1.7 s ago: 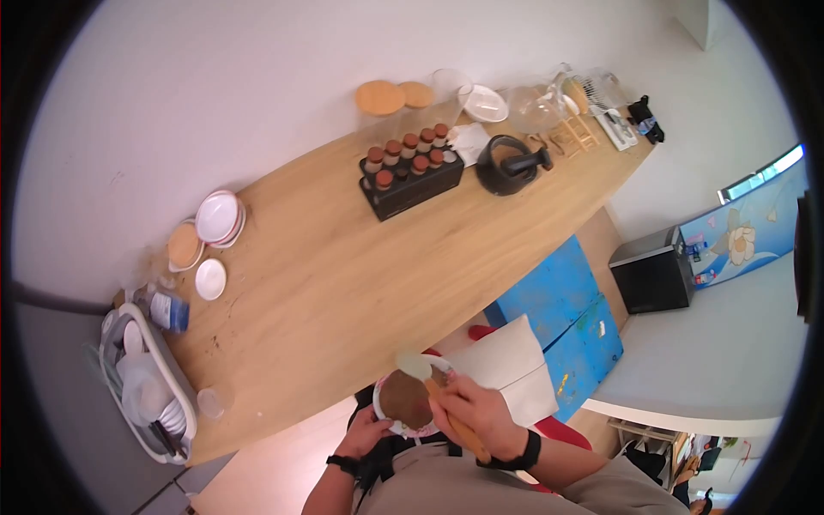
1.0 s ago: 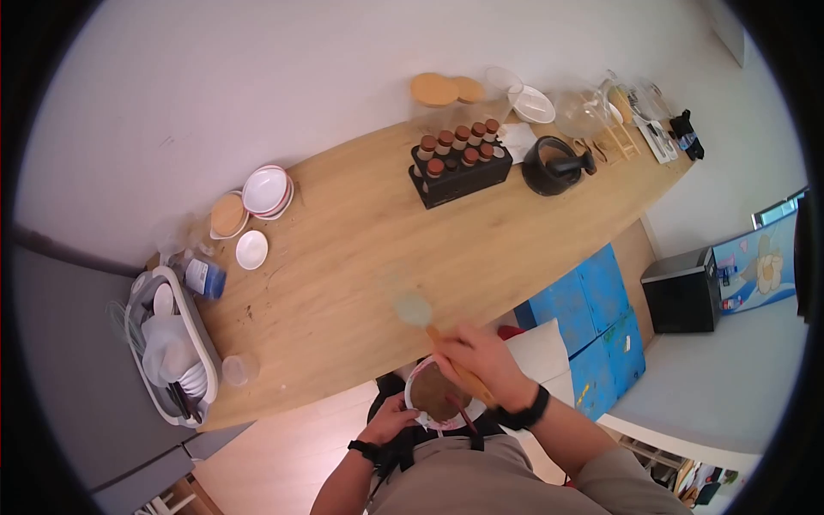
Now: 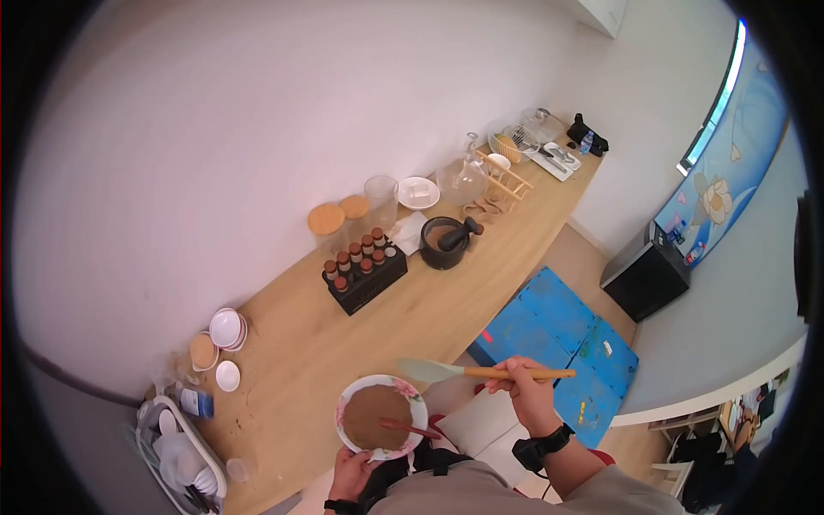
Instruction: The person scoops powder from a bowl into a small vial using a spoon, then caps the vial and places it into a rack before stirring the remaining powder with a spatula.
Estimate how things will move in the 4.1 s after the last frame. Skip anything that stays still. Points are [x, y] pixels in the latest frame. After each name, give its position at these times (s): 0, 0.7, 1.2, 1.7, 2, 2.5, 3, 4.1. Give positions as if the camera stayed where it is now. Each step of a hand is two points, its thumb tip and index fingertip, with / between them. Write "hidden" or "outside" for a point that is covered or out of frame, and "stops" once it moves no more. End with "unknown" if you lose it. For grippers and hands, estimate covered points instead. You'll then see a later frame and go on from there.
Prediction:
floral bowl of brown powder: [381, 417] [338, 374] [344, 350] stops
green spatula with wooden handle: [479, 372] [515, 341] [470, 287] [454, 282] [432, 274] stops
dark red spoon: [407, 427] [362, 380] [364, 360] [365, 364] [364, 364] [364, 364] [364, 364] [357, 347]
left hand: [371, 454]/[369, 433] [332, 407]/[331, 389] [325, 386]/[323, 380] [313, 394]/[321, 394] [315, 395]/[323, 398] [317, 464]/[328, 476] [308, 435]/[315, 442] [330, 390]/[339, 388]
right hand: [511, 363]/[500, 368] [543, 337]/[533, 339] [493, 283]/[484, 286] [471, 280]/[462, 281] [444, 288]/[436, 290] [473, 290]/[470, 287] [400, 348]/[405, 353] [366, 349]/[371, 349]

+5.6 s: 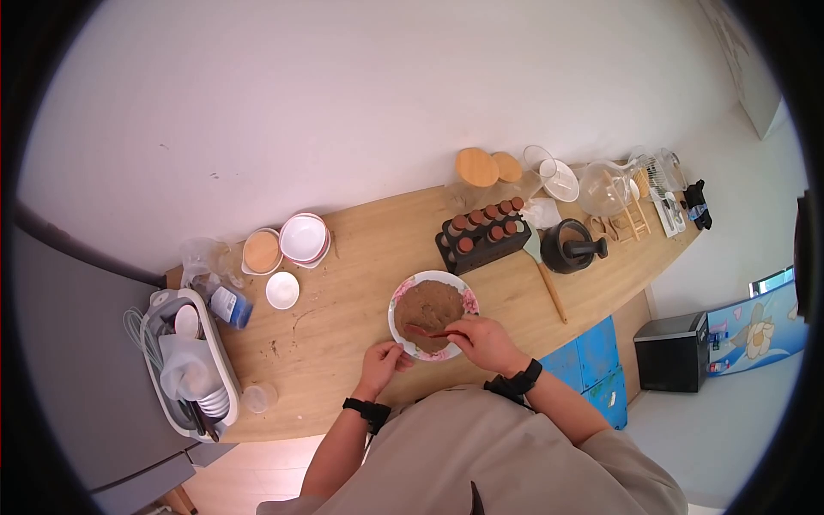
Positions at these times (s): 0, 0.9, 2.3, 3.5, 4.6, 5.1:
left hand: [399, 345]/[409, 353] [398, 345]/[408, 353] [402, 343]/[398, 327] stops

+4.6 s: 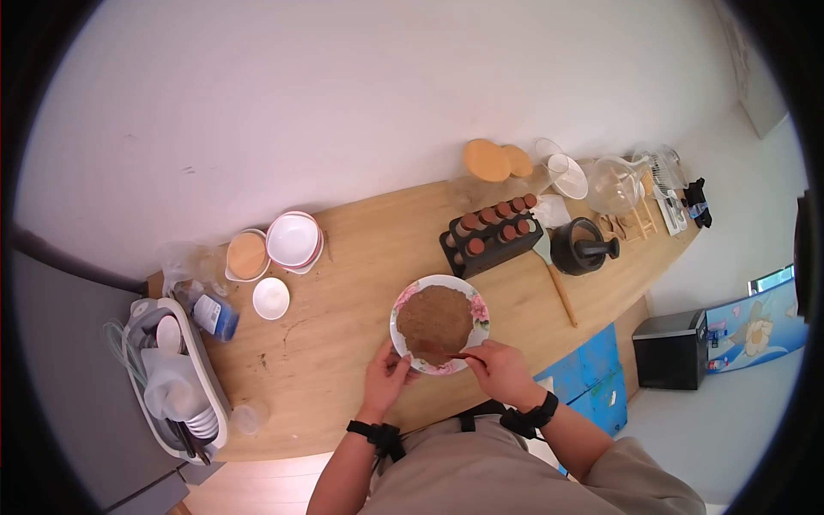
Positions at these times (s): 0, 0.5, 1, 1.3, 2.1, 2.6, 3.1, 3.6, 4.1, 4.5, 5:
dark red spoon: [451, 355] [447, 360] [460, 351] [465, 351] [460, 358] [463, 358] [469, 353] [468, 352] [446, 348] [447, 352] [461, 344]
right hand: [465, 365]/[461, 358] [460, 368]/[459, 362] [474, 363]/[471, 358] [479, 365]/[474, 358] [472, 368]/[469, 365] [477, 368]/[474, 365] [483, 364]/[479, 359] [486, 366]/[482, 359] [463, 358]/[461, 351] [464, 362]/[463, 356] [477, 353]/[473, 348]

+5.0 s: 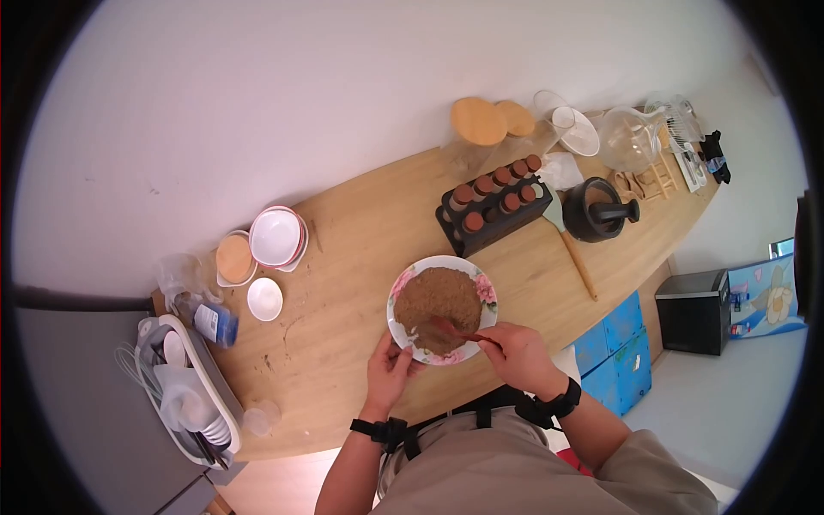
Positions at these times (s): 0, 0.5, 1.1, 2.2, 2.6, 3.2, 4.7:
dark red spoon: [463, 335] [468, 333] [474, 308] [465, 316] [472, 317] [484, 318] [478, 296]
right hand: [482, 344]/[478, 338] [498, 338]/[494, 334] [501, 321]/[495, 307] [489, 325]/[482, 313] [498, 328]/[492, 317] [510, 329]/[507, 320] [509, 303]/[501, 290]

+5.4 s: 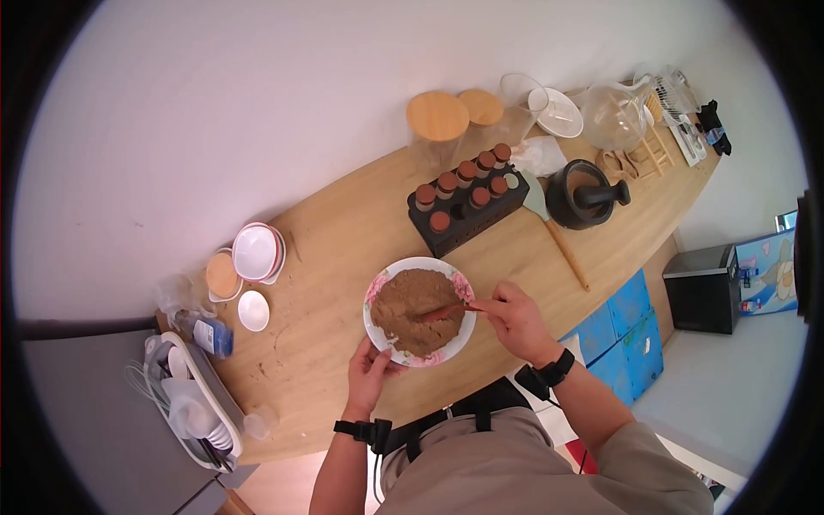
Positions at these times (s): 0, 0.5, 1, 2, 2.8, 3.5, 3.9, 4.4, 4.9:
left hand: [387, 350]/[384, 329] [387, 350]/[385, 330] [386, 350]/[386, 331] [387, 349]/[387, 332] [387, 349]/[385, 330] [417, 361]/[416, 347] [406, 352]/[409, 340] [395, 344]/[402, 336] [397, 344]/[405, 336]
right hand: [485, 314]/[472, 304] [478, 311]/[467, 302] [467, 321]/[457, 312] [476, 307]/[464, 297] [479, 307]/[468, 295] [483, 306]/[475, 297] [490, 307]/[485, 297] [476, 326]/[470, 317] [477, 328]/[471, 318]

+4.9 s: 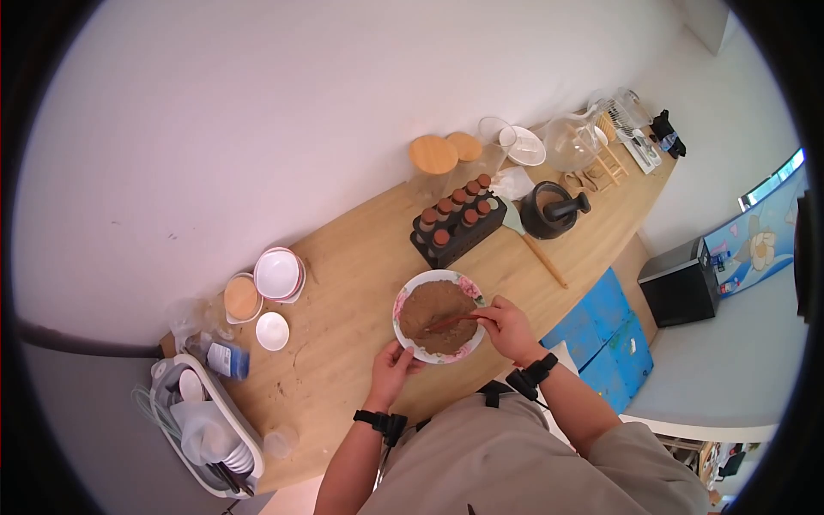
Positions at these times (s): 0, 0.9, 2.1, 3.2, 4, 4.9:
dark red spoon: [457, 319] [441, 319] [465, 306] [465, 300] [462, 312] [466, 311]
right hand: [480, 322]/[474, 313] [463, 320]/[458, 312] [481, 305]/[474, 299] [481, 301]/[475, 295] [480, 312]/[475, 306] [482, 311]/[480, 306]

